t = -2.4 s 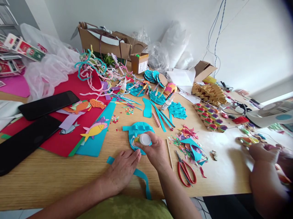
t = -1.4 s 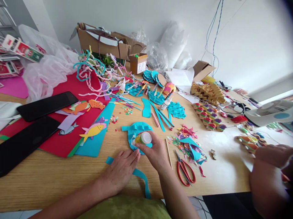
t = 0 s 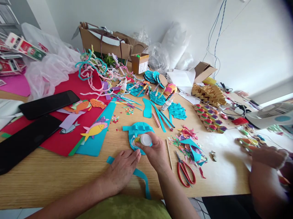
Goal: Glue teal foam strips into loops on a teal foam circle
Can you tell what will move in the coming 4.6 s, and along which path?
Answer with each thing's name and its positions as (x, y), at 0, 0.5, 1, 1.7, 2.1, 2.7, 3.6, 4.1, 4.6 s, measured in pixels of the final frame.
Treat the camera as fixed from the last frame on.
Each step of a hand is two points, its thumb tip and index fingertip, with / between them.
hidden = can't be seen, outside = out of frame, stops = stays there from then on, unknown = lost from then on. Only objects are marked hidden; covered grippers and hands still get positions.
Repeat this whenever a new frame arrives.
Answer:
small glue bottle with yellow label: (143, 140) (144, 139) (143, 140) (143, 140) (142, 140) (151, 138) (150, 139) (144, 139) (143, 140)
right hand: (135, 143)/(140, 143) (135, 143)/(139, 140) (135, 144)/(138, 139) (135, 144)/(140, 143) (134, 143)/(140, 142) (144, 142)/(147, 138) (142, 143)/(146, 139) (136, 144)/(141, 140) (136, 145)/(140, 140)

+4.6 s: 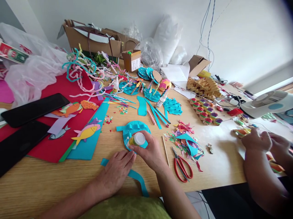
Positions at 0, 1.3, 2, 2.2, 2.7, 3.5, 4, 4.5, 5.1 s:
small glue bottle with yellow label: (136, 139) (137, 138) (136, 138) (137, 139) (140, 138) (147, 139) (145, 139) stops
right hand: (129, 145)/(134, 140) (129, 145)/(134, 140) (128, 145)/(132, 140) (129, 145)/(133, 140) (131, 144)/(136, 139) (139, 143)/(143, 138) (138, 143)/(142, 141) stops

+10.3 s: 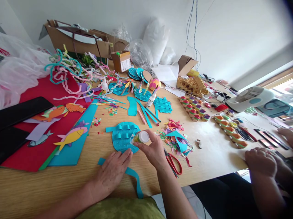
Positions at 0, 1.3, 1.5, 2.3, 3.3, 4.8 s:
small glue bottle with yellow label: (141, 137) (141, 138) (140, 139) (140, 138) (141, 138) (148, 137)
right hand: (134, 141)/(138, 139) (133, 141)/(138, 140) (133, 142)/(138, 140) (133, 141)/(138, 140) (134, 141)/(139, 139) (141, 139)/(145, 138)

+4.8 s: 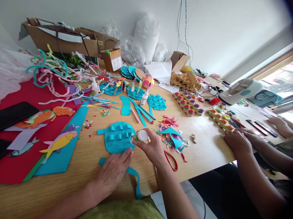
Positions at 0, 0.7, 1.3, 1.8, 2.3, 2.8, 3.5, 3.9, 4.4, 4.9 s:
small glue bottle with yellow label: (140, 137) (139, 137) (139, 137) (142, 136) (140, 137) (139, 138) (145, 135) stops

